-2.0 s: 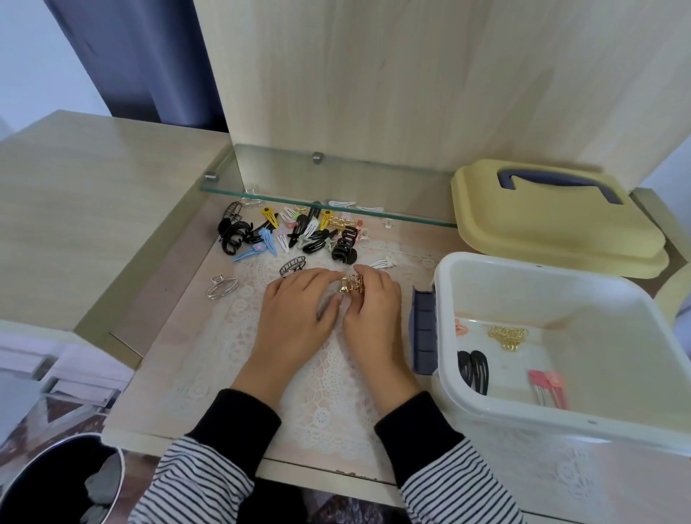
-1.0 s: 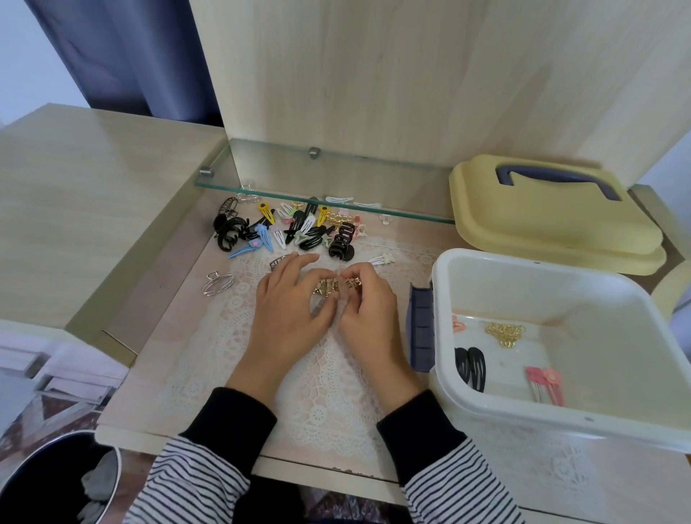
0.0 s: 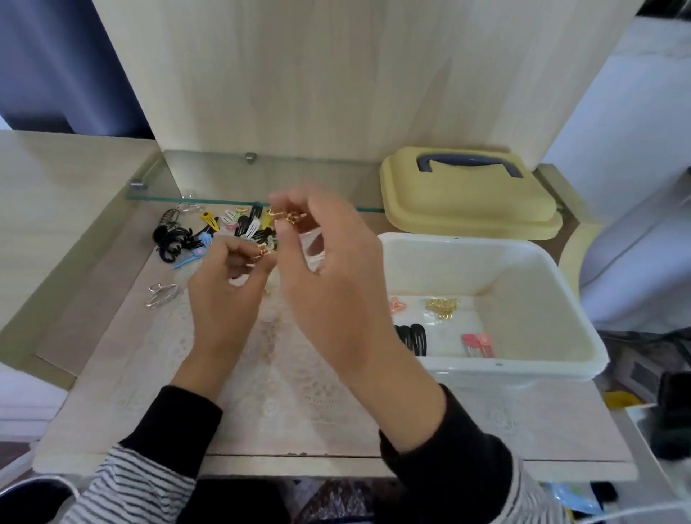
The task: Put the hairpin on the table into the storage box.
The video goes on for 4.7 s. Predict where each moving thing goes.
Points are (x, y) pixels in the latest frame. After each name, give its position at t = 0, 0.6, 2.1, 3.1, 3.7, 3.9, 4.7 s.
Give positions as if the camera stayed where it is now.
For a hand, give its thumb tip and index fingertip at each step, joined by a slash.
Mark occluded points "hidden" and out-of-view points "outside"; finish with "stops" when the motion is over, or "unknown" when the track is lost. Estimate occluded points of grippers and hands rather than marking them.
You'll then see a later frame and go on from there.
gold rectangular claw clip: (259, 254) (450, 261) (464, 316) stops
gold metal claw clip: (287, 216) (487, 296) (487, 309) stops
small gold claw clip: (266, 287) (266, 287) (266, 287) (266, 287) (266, 287) (265, 286) (238, 272)
left hand: (273, 253)/(259, 251) (472, 280)/(468, 268) (460, 288)/(473, 290) (236, 242)/(245, 221) (233, 289)/(233, 263) (237, 288)/(236, 266) (236, 290)/(231, 262)
right hand: (286, 226)/(272, 201) (488, 293)/(470, 297) (490, 287)/(481, 288) (275, 264)/(266, 227) (263, 295)/(269, 269) (262, 296)/(267, 285) (233, 281)/(222, 260)

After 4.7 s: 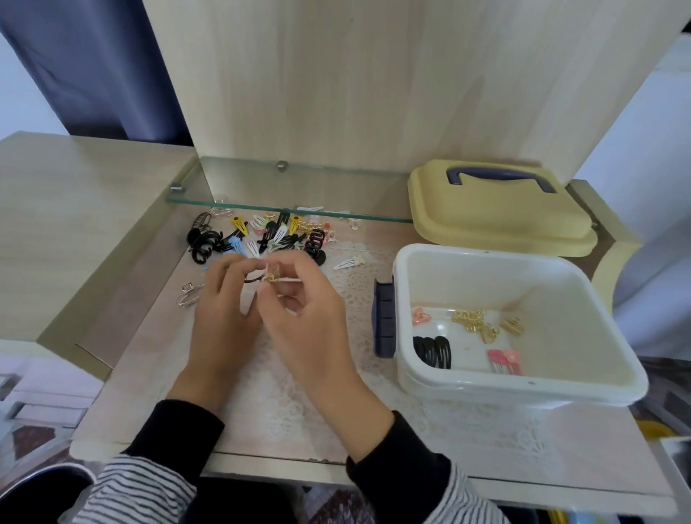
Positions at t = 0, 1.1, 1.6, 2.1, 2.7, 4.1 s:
black wire claw clip: (255, 277) (467, 308) (461, 318) (458, 322) (451, 323) (451, 323)
small gold claw clip: (270, 278) (509, 312) (506, 311) (508, 316) (521, 327) hidden
left hand: (263, 295)/(260, 267) (480, 319)/(464, 310) (458, 312)/(464, 309) (443, 305)/(464, 312) (476, 289)/(482, 273) (193, 299)/(190, 271)
right hand: (265, 286)/(256, 265) (507, 310)/(492, 311) (512, 302)/(490, 296) (513, 304)/(490, 299) (520, 292)/(499, 283) (320, 284)/(342, 259)

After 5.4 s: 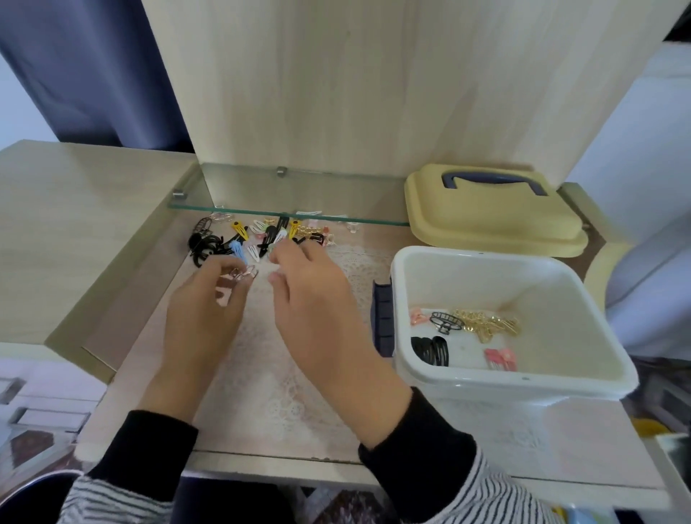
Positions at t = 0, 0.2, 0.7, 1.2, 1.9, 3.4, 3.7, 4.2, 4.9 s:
silver oval claw clip: (240, 273) (315, 235) (472, 281) (478, 320) (466, 340) stops
white snap clip: (270, 266) (344, 279) (510, 310) (522, 340) (527, 373) stops
blue flower snap clip: hidden hidden hidden hidden hidden (233, 259) (236, 265) (233, 279) (289, 221)
left hand: (248, 277)/(244, 268) (322, 235)/(317, 226) (477, 280)/(483, 271) (474, 308)/(483, 305) (470, 310)/(486, 313) (236, 277)/(227, 259) (230, 279)/(231, 263) (238, 279)/(231, 267) (293, 223)/(291, 216)
right hand: (284, 280)/(274, 262) (361, 217)/(354, 217) (518, 299)/(505, 301) (532, 320)/(512, 327) (521, 330)/(504, 332) (282, 285)/(279, 257) (279, 276)/(279, 251) (272, 278)/(275, 267) (315, 253)/(296, 220)

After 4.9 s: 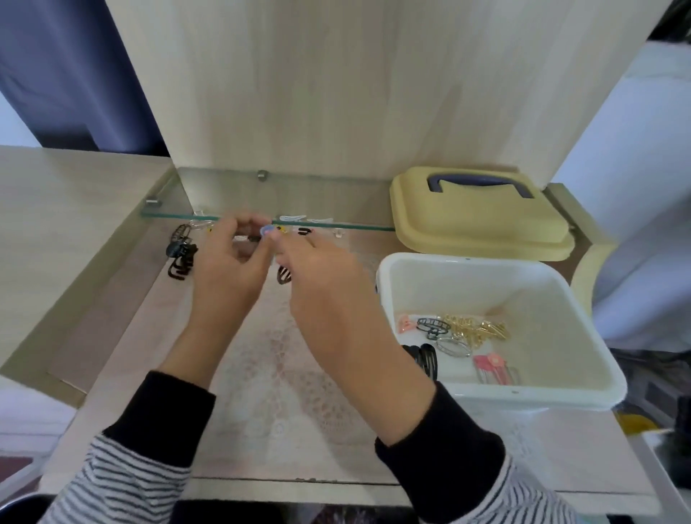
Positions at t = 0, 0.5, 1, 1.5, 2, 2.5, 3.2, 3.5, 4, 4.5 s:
blue flower snap clip: (268, 230) (432, 261) (432, 265) (440, 272) (485, 347) (480, 380) (473, 372) stops
black snap clip: hidden (463, 311) (426, 360) (434, 365) stops
left hand: (274, 232)/(271, 225) (443, 244)/(444, 234) (443, 252)/(444, 243) (453, 260)/(445, 252) (495, 342)/(485, 332) (487, 360)/(482, 355) (405, 256)/(412, 248) (285, 254)/(292, 240) (233, 279)/(227, 258) (231, 283)/(225, 258)
right hand: (296, 264)/(275, 230) (478, 285)/(463, 292) (434, 333)/(419, 345) (482, 292)/(466, 288) (516, 286)/(499, 277) (516, 289)/(499, 282) (479, 261)/(463, 248) (340, 258)/(328, 240) (277, 289)/(295, 247) (272, 289)/(267, 249)

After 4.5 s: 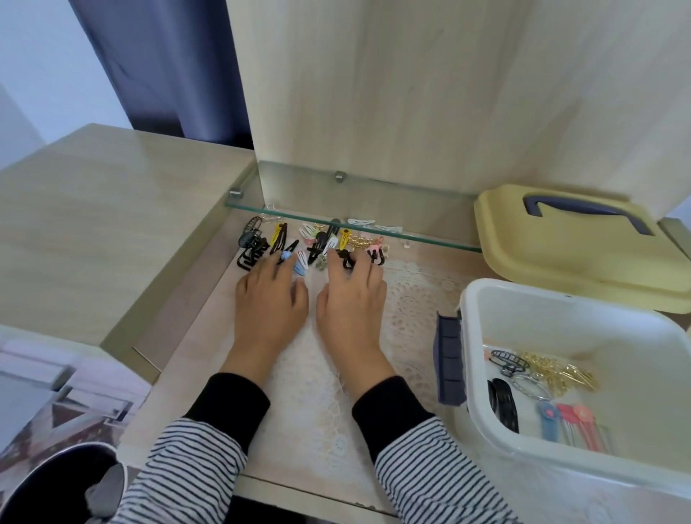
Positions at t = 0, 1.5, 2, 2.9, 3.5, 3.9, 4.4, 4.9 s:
blue flower snap clip: (295, 266) (402, 238) (575, 377) (536, 419) stops
small green claw clip: (322, 261) (486, 248) (592, 347) (589, 374) stops
left hand: (294, 281)/(290, 255) (397, 238)/(393, 232) (587, 371)/(574, 353) (569, 354)/(567, 342) (530, 322)/(538, 307) (478, 291)/(478, 268) (315, 320)/(306, 285) (295, 284)/(276, 251)
right hand: (335, 294)/(335, 253) (481, 261)/(466, 247) (595, 354)/(578, 345) (608, 362)/(561, 357) (625, 346)/(578, 325) (543, 304)/(525, 281) (349, 299)/(351, 269) (336, 294)/(338, 262)

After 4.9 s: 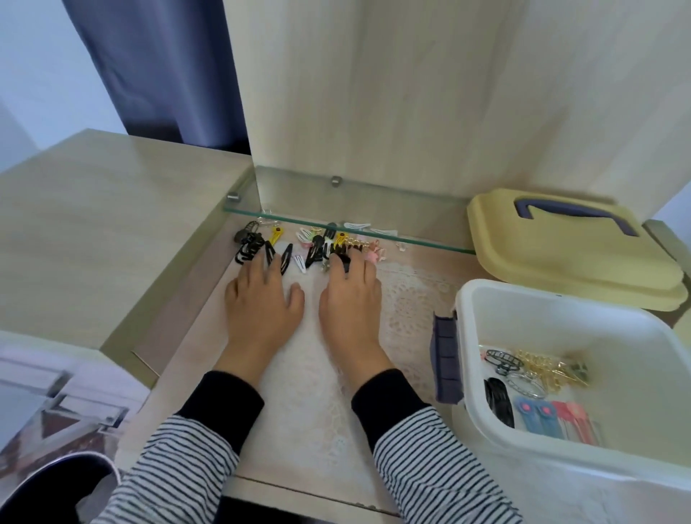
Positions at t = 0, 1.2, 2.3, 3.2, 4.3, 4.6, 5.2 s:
black snap clip: (270, 253) (278, 270) (525, 297) (504, 406) (500, 400) stops
pale pink snap clip: (300, 263) (315, 267) (554, 300) (579, 414) (582, 420) stops
left hand: (292, 287)/(273, 254) (272, 272)/(276, 265) (524, 279)/(538, 267) (513, 359)/(510, 367) (505, 277)/(526, 278) (352, 257)/(370, 236) (280, 294)/(285, 267)
right hand: (333, 296)/(335, 264) (327, 288)/(319, 271) (550, 293)/(549, 279) (568, 398)/(559, 389) (532, 290)/(523, 265) (424, 273)/(421, 243) (334, 305)/(337, 267)

